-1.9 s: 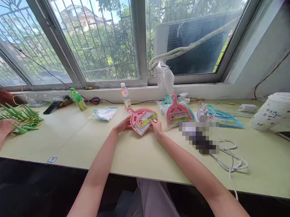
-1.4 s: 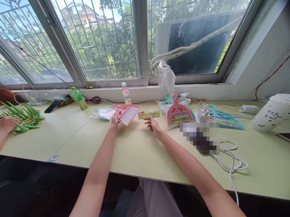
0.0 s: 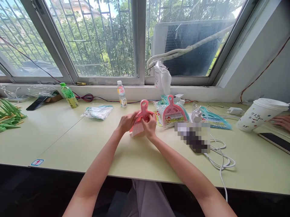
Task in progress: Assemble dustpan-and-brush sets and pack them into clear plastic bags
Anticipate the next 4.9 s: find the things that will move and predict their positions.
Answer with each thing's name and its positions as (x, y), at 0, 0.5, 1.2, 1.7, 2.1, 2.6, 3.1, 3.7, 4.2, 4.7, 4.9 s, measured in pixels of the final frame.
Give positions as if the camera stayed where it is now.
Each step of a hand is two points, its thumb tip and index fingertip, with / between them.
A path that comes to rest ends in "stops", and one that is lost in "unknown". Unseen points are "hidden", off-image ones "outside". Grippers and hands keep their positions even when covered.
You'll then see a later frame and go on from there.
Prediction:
pink dustpan: (143, 120) (121, 117) (120, 126) (121, 126) (126, 128) (133, 133) (138, 136) (140, 136) (140, 136) (141, 137) (141, 138)
pink hand brush with white bristles: (140, 123) (139, 127) (147, 136) (146, 137) (143, 136) (138, 137) (138, 137) (138, 136) (138, 136) (140, 139) (140, 139)
left hand: (137, 117)/(140, 112) (111, 113)/(113, 114) (117, 117)/(118, 118) (117, 119)/(117, 120) (122, 118)/(121, 122) (133, 121)/(127, 126) (138, 125)/(134, 128) (138, 125)/(133, 128) (137, 121)/(133, 127) (138, 122)/(135, 122) (137, 122)/(135, 122)
right hand: (142, 117)/(144, 117) (139, 119)/(141, 122) (144, 129)/(149, 129) (144, 131)/(148, 130) (141, 128)/(145, 129) (139, 129)/(142, 129) (139, 128)/(142, 128) (139, 126)/(141, 127) (138, 127)/(142, 126) stops

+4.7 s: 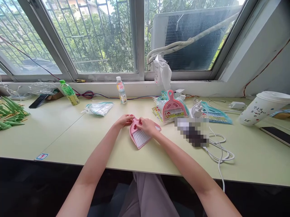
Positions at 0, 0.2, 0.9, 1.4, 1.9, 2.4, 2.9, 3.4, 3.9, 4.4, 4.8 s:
pink dustpan: (141, 133) (141, 133) (141, 133) (142, 132) (141, 132) (141, 132) (141, 133) (141, 132) (146, 134) stops
pink hand brush with white bristles: (139, 134) (139, 134) (140, 133) (140, 133) (140, 133) (139, 134) (139, 133) (140, 133) (146, 133) stops
left hand: (137, 117)/(135, 118) (136, 118)/(134, 117) (136, 118)/(135, 115) (135, 118)/(135, 115) (134, 118)/(134, 115) (134, 117)/(135, 116) (135, 117)/(134, 116) (135, 117)/(135, 115) (141, 117)/(141, 113) stops

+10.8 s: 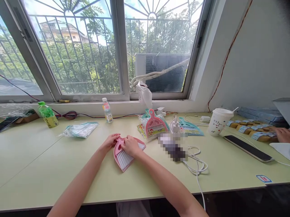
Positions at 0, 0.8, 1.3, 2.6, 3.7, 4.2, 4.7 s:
pink dustpan: (125, 153) (125, 152) (125, 151) hidden (113, 132) (113, 132) (121, 135)
pink hand brush with white bristles: (123, 154) (123, 153) (123, 153) hidden (114, 132) (112, 133) (122, 135)
yellow printed label card: (141, 130) (141, 130) (141, 130) (141, 130) (131, 138) (127, 136) (126, 140)
right hand: (122, 144)/(124, 142) (122, 144)/(124, 142) (121, 144)/(123, 142) (131, 139)/(136, 133) (134, 140)/(134, 133) (132, 136)/(133, 128) (128, 135)/(128, 134)

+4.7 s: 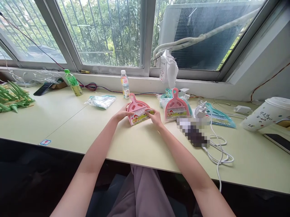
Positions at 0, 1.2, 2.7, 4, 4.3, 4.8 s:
pink dustpan: (138, 111) (141, 105) (143, 109) (139, 114) (136, 114) (142, 111)
pink hand brush with white bristles: (138, 110) (141, 104) (142, 108) (139, 113) (136, 114) (142, 110)
yellow printed label card: (143, 116) (145, 109) (147, 112) (144, 116) (142, 117) (146, 113)
clear plastic bag: (101, 101) (101, 101) (113, 103) (110, 103) (108, 102) (117, 97)
left hand: (135, 114)/(134, 103) (140, 109)/(138, 104) (114, 109)/(118, 111) (119, 111)/(120, 112) (116, 107)/(118, 105) (121, 104)/(122, 102)

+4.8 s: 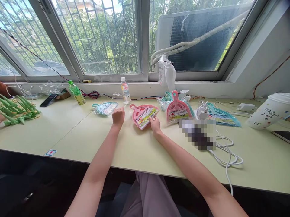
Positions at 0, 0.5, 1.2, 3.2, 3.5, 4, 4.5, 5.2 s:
pink dustpan: (144, 115) (139, 117) (141, 115) (147, 110) (144, 112) (143, 109) (142, 112) (147, 107)
pink hand brush with white bristles: (144, 115) (139, 117) (141, 114) (146, 109) (144, 111) (143, 109) (142, 112) (147, 107)
clear plastic bag: (119, 103) (118, 105) (125, 100) (132, 97) (134, 97) (132, 96) (135, 101) (146, 104)
left hand: (123, 110)/(124, 108) (123, 111)/(124, 108) (124, 111)/(129, 107) (130, 113)/(133, 103) (131, 113)/(137, 104) (114, 107)/(109, 107) (121, 104)/(127, 104) (138, 108)/(142, 107)

